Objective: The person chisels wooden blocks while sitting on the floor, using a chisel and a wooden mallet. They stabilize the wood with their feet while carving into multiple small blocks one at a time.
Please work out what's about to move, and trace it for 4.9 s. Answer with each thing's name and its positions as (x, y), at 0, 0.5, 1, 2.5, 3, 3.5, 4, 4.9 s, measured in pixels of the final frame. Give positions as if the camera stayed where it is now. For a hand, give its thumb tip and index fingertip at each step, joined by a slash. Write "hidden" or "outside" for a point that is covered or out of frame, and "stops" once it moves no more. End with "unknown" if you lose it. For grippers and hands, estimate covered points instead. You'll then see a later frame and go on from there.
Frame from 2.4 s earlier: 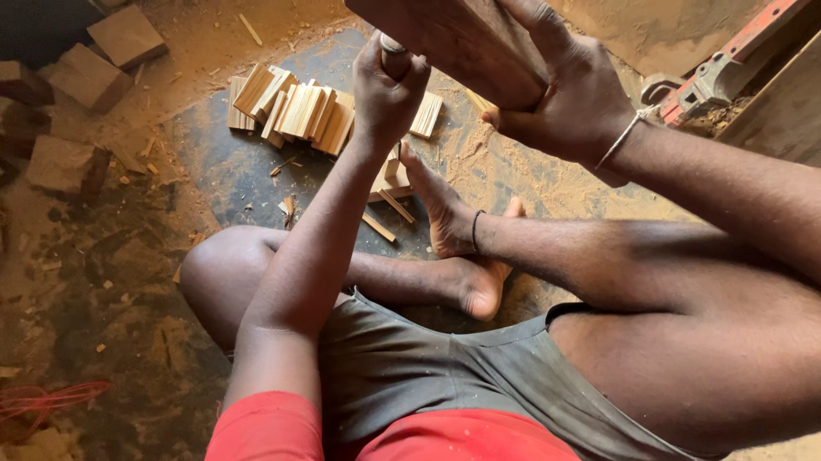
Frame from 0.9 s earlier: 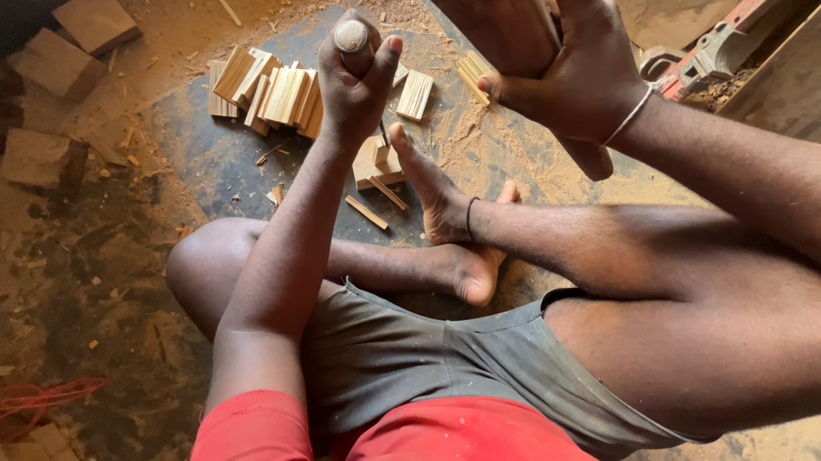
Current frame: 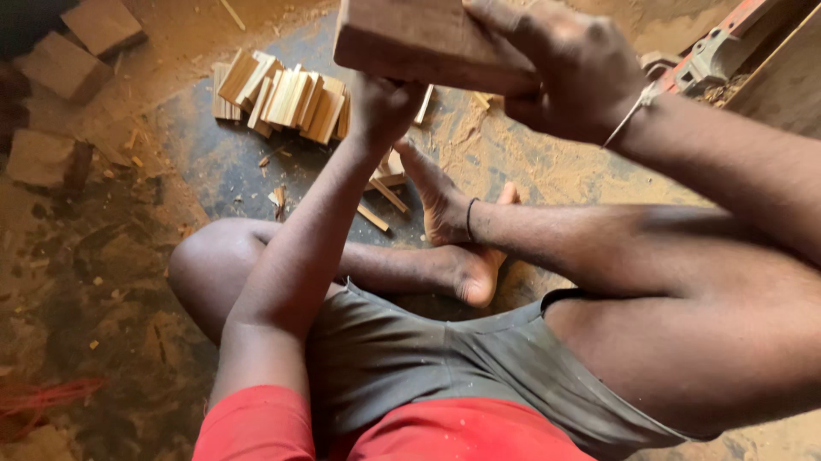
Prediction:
wooden mallet: (481, 58) (487, 53) (478, 55) (469, 84) (531, 72) (599, 163) (603, 185) (605, 197)
chisel with wooden handle: hidden hidden (404, 90) hidden (374, 183) (386, 375) stops
bunch of thin wooden sticks: hidden hidden (336, 177) (336, 177) (336, 177) (336, 177) (343, 190) (349, 196)
left hand: (424, 56)/(412, 44) (435, 62)/(422, 70) (428, 74)/(422, 74) (424, 108)/(421, 99) (384, 173)/(371, 150) (383, 225)/(384, 209) (352, 198)/(331, 191) (342, 210)/(338, 198)
right hand: (504, 92)/(496, 12) (500, 92)/outside (492, 97)/outside (483, 125)/(454, 43) (526, 115)/(531, 24) (622, 186)/(599, 148) (632, 200)/(611, 164) (387, 168)/(387, 166)

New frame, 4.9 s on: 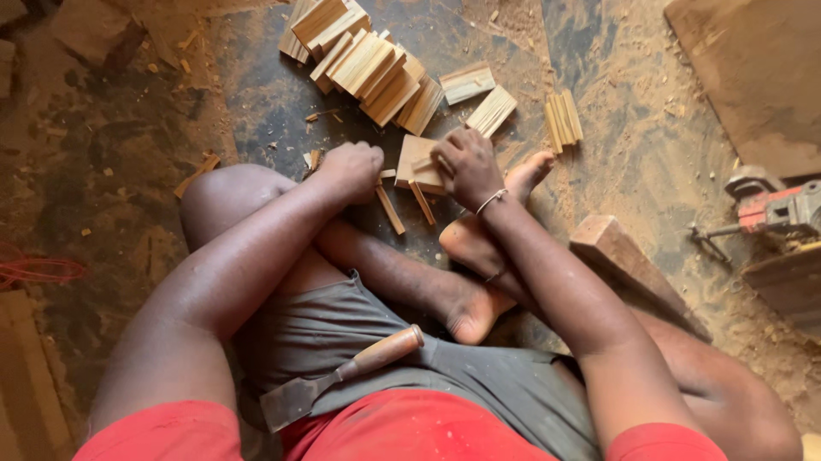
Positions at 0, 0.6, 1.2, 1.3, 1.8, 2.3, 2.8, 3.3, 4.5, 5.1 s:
bunch of thin wooden sticks: (382, 173) (398, 149) (381, 153) (382, 154) (419, 170) (455, 188) (454, 180) (470, 179) (542, 108) (557, 117)
few split wooden strips: (413, 205) (433, 198) (397, 210) (395, 209) (444, 183) (472, 199) (502, 177) (594, 160) (585, 168) (584, 166)
left hand: (370, 179)/(372, 164) (394, 147)/(409, 122) (394, 152)/(395, 136) (393, 155)/(395, 138) (418, 143)/(430, 150) (460, 161)/(465, 163) (478, 174)/(465, 165) (488, 182)/(477, 171) (554, 89)/(541, 69) (578, 85)/(547, 81)
right hand: (434, 158)/(434, 156) (424, 210)/(450, 197) (405, 223)/(415, 219) (396, 226)/(412, 212) (423, 184)/(443, 187) (472, 168)/(472, 167) (522, 153)/(492, 153) (601, 148)/(569, 140) (586, 167)/(565, 154) (585, 162)/(562, 149)

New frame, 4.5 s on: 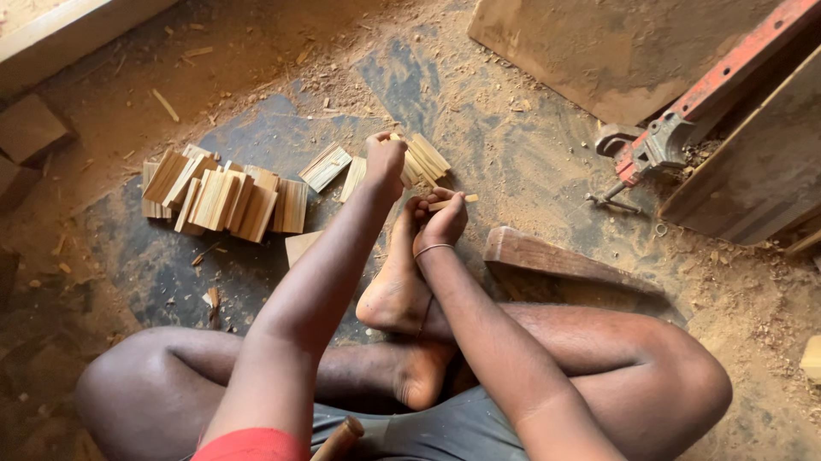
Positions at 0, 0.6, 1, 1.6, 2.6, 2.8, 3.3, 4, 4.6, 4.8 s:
wooden mallet: (564, 262) (564, 262) (564, 262) (564, 262) (564, 262) (564, 262) (564, 262) (558, 238) (571, 228) (569, 235)
small pale wooden slab: (355, 179) (355, 179) (355, 179) (355, 179) (336, 204) (298, 248) (260, 238) (268, 213) (279, 244) (296, 245)
bunch of thin wooden sticks: (405, 160) (421, 162) (428, 169) (403, 180) stops
left hand: (404, 144)/(388, 130) (419, 134)/(398, 137) (410, 156)/(411, 163) (382, 195)/(382, 184) (289, 258)/(284, 236) (303, 267)/(309, 244) (266, 240)/(263, 233) (237, 210)/(265, 214) (277, 244)/(260, 230) (288, 243)/(265, 218)
right hand: (462, 194)/(439, 192) (459, 191)/(434, 189) (443, 185)/(434, 189) (374, 210)/(387, 201) (334, 224)/(346, 184) (308, 291)/(293, 252) (382, 263)/(372, 256) (571, 262)/(570, 231) (568, 242)/(566, 204) (558, 248)/(558, 209)

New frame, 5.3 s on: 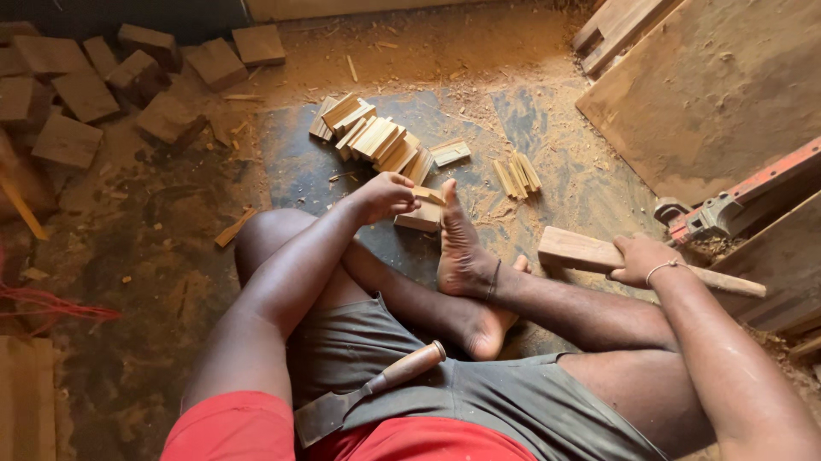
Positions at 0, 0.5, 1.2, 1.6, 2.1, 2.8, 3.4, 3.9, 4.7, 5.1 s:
wooden mallet: (629, 260) (624, 262) (617, 261) (614, 263) (611, 262) (603, 262) (594, 268) (598, 264) (601, 263) (618, 234)
small pale wooden slab: (427, 196) (418, 184) (414, 179) (409, 174) (418, 175) (430, 183) (426, 200) (421, 185) (426, 193) (424, 196)
left hand: (414, 196)/(416, 190) (406, 187)/(404, 180) (409, 189)/(399, 157) (397, 172)/(411, 171) (406, 173)/(415, 168) (413, 180)/(428, 155) (410, 203)/(422, 167) (412, 156)/(408, 178) (427, 179)/(418, 189) (427, 182)/(414, 193)
right hand: (612, 276)/(619, 249) (611, 280)/(616, 253) (602, 278)/(612, 254) (602, 283)/(611, 257) (604, 288)/(611, 261) (600, 288)/(606, 263) (596, 293)/(604, 268) (595, 292)/(603, 265) (595, 290)/(602, 264) (616, 251)/(618, 234)

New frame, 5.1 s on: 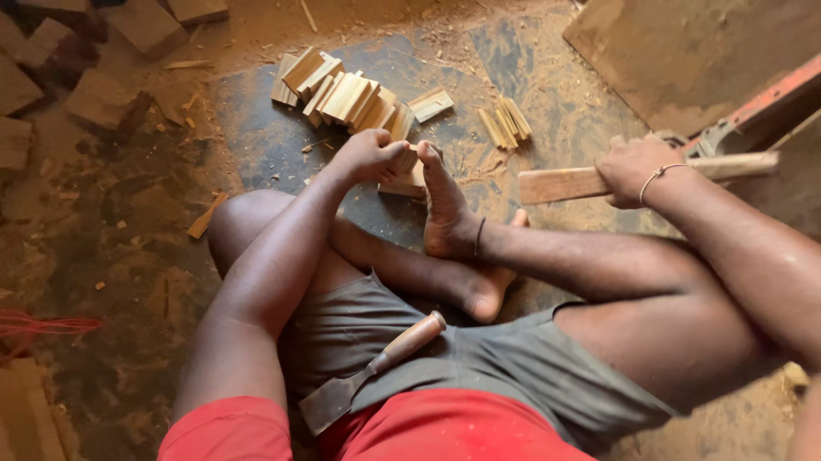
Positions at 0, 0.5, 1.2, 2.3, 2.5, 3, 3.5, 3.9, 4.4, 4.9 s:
wooden mallet: (616, 179) (564, 140) (554, 140) (538, 89) (540, 91) (536, 92) (543, 102) (543, 92) (555, 79) (496, 76)
chisel with wooden handle: (375, 368) (375, 368) (375, 368) (407, 79) (419, 69) (421, 72) (401, 79) (423, 77) (420, 88) (421, 91)
left hand: (407, 144)/(395, 157) (409, 151)/(396, 163) (406, 154)/(387, 152) (426, 87)/(419, 59) (458, 70)/(437, 68) (457, 70)/(433, 74) (436, 59)/(404, 77) (454, 70)/(438, 68) (451, 91)/(440, 86) (453, 91)/(448, 75)
right hand: (613, 195)/(615, 176) (575, 159)/(580, 127) (564, 157)/(572, 128) (524, 139)/(555, 93) (527, 139)/(562, 93) (516, 142)/(558, 90) (514, 140)/(551, 88) (518, 129)/(561, 52) (524, 118)/(568, 29) (509, 125)/(538, 31)

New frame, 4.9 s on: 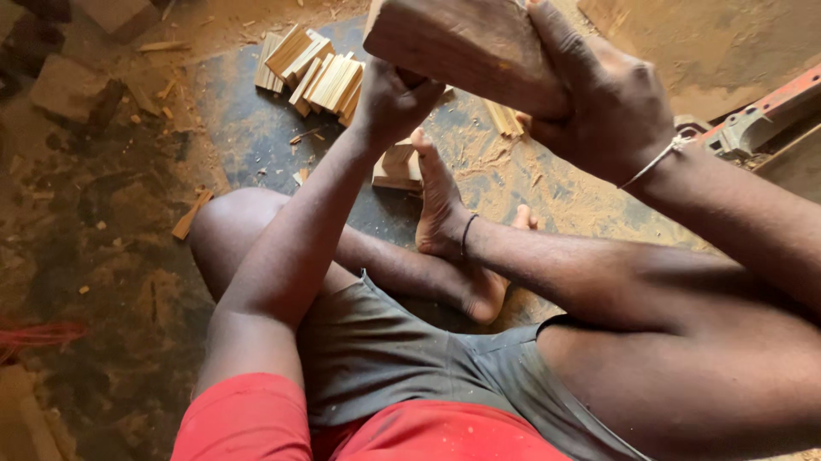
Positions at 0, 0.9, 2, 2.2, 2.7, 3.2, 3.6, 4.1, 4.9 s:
wooden mallet: (500, 61) (518, 60) (573, 55) (521, 51) (537, 40) (518, 52) (509, 51) (529, 47) (502, 46)
chisel with wooden handle: (410, 82) (420, 84) (423, 58) (421, 73) (421, 73) (423, 82) (418, 86) (417, 74) (418, 76)
left hand: (451, 74)/(445, 55) (456, 83)/(449, 62) (453, 49)/(444, 51) (449, 66)/(446, 68) (453, 62)/(442, 55) (457, 71)/(458, 61) (455, 77)/(448, 61) (459, 60)/(439, 65) (457, 57)/(441, 60)
right hand: (517, 117)/(552, 5) (546, 108)/(558, 10) (541, 96)/(595, 5) (544, 104)/(578, 5) (550, 88)/outside (546, 100)/(565, 4) (537, 105)/(546, 10) (533, 108)/outside (534, 108)/(577, 7)

